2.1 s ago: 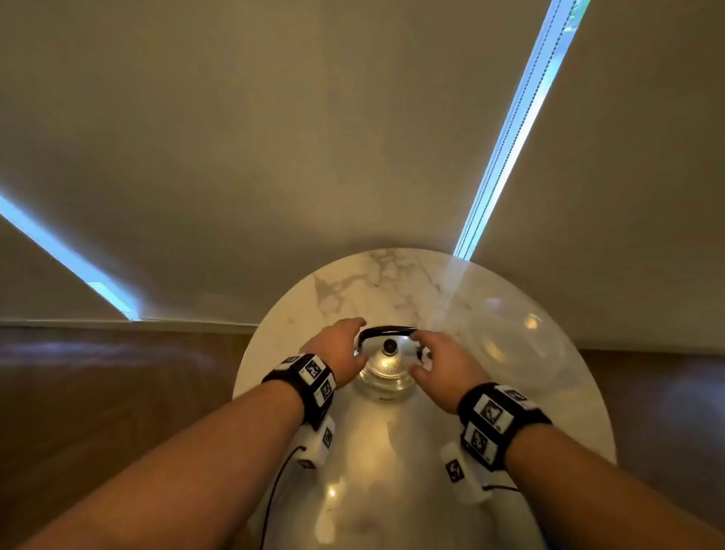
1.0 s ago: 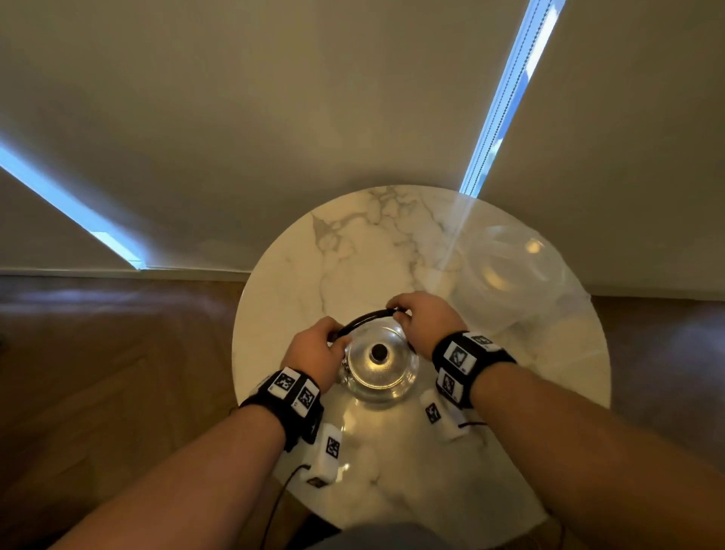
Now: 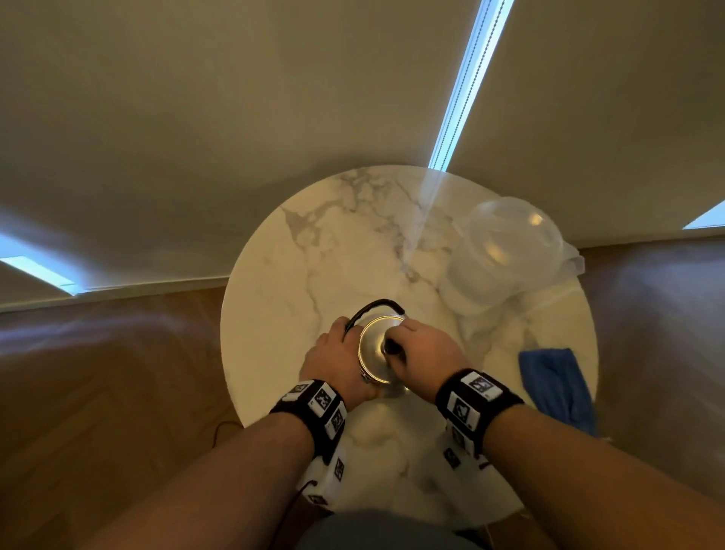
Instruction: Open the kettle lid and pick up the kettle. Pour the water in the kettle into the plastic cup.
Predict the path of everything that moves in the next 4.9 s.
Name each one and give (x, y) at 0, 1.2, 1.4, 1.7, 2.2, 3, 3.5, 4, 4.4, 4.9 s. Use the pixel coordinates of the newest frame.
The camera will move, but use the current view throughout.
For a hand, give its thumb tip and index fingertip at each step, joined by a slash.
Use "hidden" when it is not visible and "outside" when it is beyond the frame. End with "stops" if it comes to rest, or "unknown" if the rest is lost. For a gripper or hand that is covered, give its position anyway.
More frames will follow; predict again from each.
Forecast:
silver kettle with black handle: (379, 353) (401, 357) (416, 352) (394, 360) stops
silver kettle lid with black knob: (389, 348) (457, 425) stops
clear plastic pitcher: (504, 256) (504, 256) (504, 256) (504, 256) (533, 268) (513, 330) (499, 347) (493, 349) (501, 350) (499, 349)
left hand: (396, 393)/(366, 329) (403, 373)/(397, 317) (437, 357)/(434, 310) (467, 337)/(461, 298) (494, 329)/(478, 300) (473, 346)/(469, 342) (450, 363)/(451, 366) (437, 371)/(444, 382) (397, 470)/(389, 473) unknown
right hand: (391, 350)/(390, 345) (487, 307)/(485, 303) (545, 203)/(541, 207) (544, 230)/(555, 228) (573, 271)/(538, 316) (575, 302)/(559, 324) (516, 306)/(539, 326) (495, 302)/(537, 326) (493, 297)/(533, 322) (491, 298)/(529, 323)

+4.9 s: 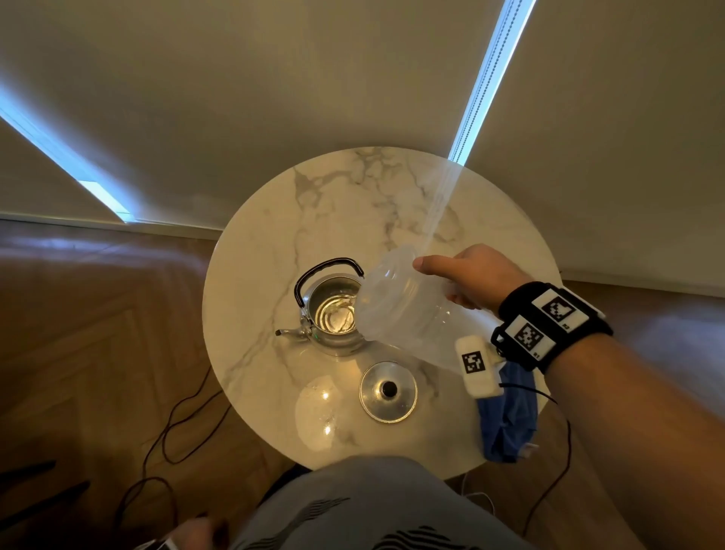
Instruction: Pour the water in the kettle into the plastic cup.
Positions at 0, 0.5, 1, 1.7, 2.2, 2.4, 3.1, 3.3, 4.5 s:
right hand: (416, 259)/(450, 293) (415, 255)/(445, 289) (406, 252)/(435, 283) (406, 251)/(436, 281) (406, 251)/(437, 282) (406, 251)/(437, 282) (401, 256)/(433, 283) (402, 257)/(434, 286) (405, 245)/(434, 274)

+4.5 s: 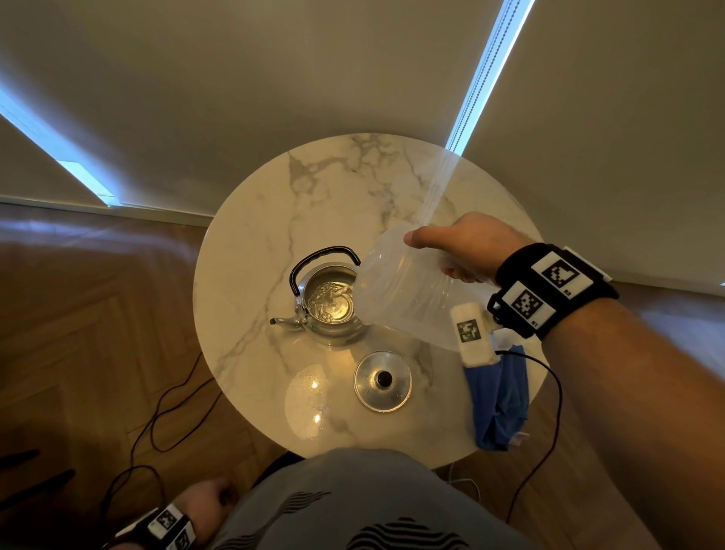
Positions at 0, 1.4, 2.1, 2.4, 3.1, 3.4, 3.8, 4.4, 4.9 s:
left hand: (234, 492)/(235, 485) (235, 484)/(236, 472) (226, 493)/(233, 487) (225, 498)/(231, 494) (235, 494)/(239, 488) (239, 496)/(235, 501) (239, 497)/(242, 491) (230, 487)/(229, 494) (229, 492)/(232, 497)

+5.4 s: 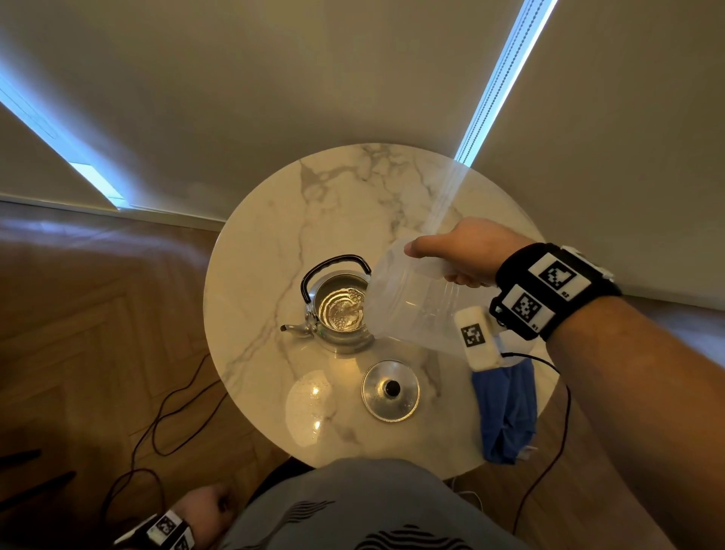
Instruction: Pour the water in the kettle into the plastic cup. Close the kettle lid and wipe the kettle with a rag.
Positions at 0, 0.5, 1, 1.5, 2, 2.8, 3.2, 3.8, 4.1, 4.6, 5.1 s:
silver kettle with black handle: (342, 310) (342, 310) (342, 310) (342, 310) (342, 310) (342, 310) (342, 310) (342, 310) (342, 310) (330, 297) (334, 297)
silver kettle lid with black knob: (391, 391) (391, 391) (391, 391) (391, 391) (391, 391) (391, 391) (391, 391) (384, 386) (356, 309) (341, 299) (343, 299)
clear plastic pitcher: (424, 297) (422, 295) (420, 299) (434, 309) (449, 289) (469, 260) stops
left hand: (234, 493)/(238, 495) (228, 495)/(228, 493) (232, 492)/(236, 489) (263, 443)/(260, 443) (416, 275)/(405, 274) (469, 258)/(432, 233) (437, 295)/(426, 266) (306, 412)/(314, 401) (310, 350)/(310, 305) (327, 324)/(327, 276) (328, 325)/(329, 285)
right hand: (407, 246)/(442, 273) (404, 243)/(439, 266) (404, 246)/(438, 272) (437, 253)/(458, 289) (517, 273)/(497, 299) (513, 288)/(489, 308) (507, 299)/(514, 289) (383, 394)/(383, 383) (354, 317)/(354, 303) (341, 296)/(339, 290) (342, 298)/(342, 289)

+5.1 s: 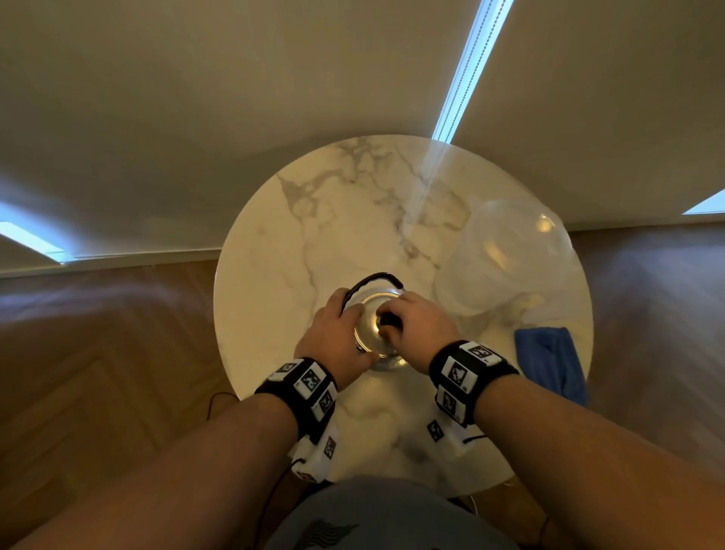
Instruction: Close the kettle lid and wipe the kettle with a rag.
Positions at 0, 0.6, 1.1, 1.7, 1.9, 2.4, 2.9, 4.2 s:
silver kettle with black handle: (381, 327) (399, 332) (424, 334) (424, 334) (424, 334) (392, 331) (385, 327) (384, 321)
blue rag: (551, 363) (551, 363) (542, 363) (543, 397) (520, 392) (453, 321) (407, 346) (366, 329)
left hand: (381, 357)/(367, 312) (369, 334)/(369, 306) (446, 381)/(449, 358) (520, 378)/(517, 362) (494, 368)/(495, 354) (375, 352)/(357, 298) (375, 352)/(355, 282) (366, 348)/(350, 287)
right hand: (386, 324)/(381, 313) (503, 351)/(496, 342) (540, 358)/(545, 362) (525, 401)/(506, 356) (500, 408)/(479, 377) (448, 328)/(446, 322) (422, 383)/(404, 342) (371, 347)/(361, 338)

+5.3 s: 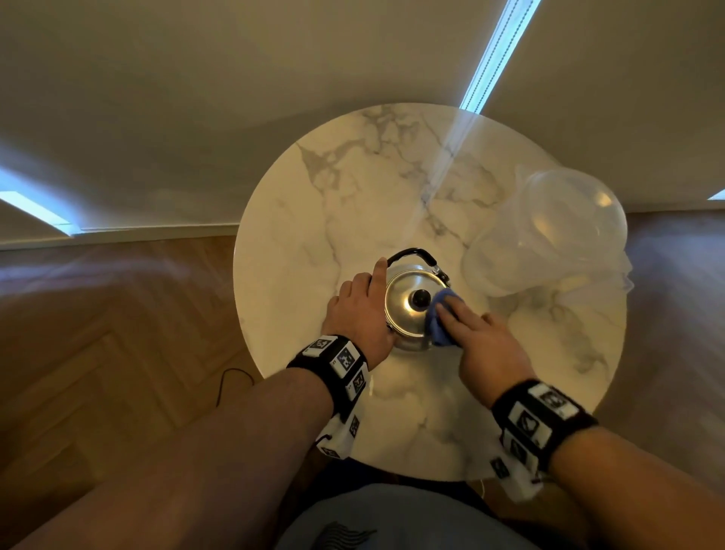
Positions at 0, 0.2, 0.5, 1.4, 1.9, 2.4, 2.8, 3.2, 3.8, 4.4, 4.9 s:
blue rag: (441, 318) (428, 294) (433, 335) (454, 349) (448, 315) (441, 300) (443, 370) (419, 373) (402, 374) (443, 361) (451, 313)
left hand: (398, 332)/(379, 262) (402, 335)/(380, 262) (401, 334)/(381, 263) (406, 347)/(376, 274) (408, 340)/(374, 275) (408, 342)/(373, 277) (407, 342)/(374, 277) (407, 342)/(373, 278) (408, 341)/(372, 277) (408, 341)/(373, 278) (408, 337)/(396, 282)
right hand: (473, 356)/(440, 310) (446, 306)/(422, 271) (458, 367)/(427, 323) (469, 379)/(451, 330) (457, 330)/(443, 287) (449, 301)/(435, 267) (449, 370)/(439, 330) (418, 381)/(417, 353) (406, 370)/(416, 367) (449, 357)/(441, 336) (458, 301)/(445, 282)

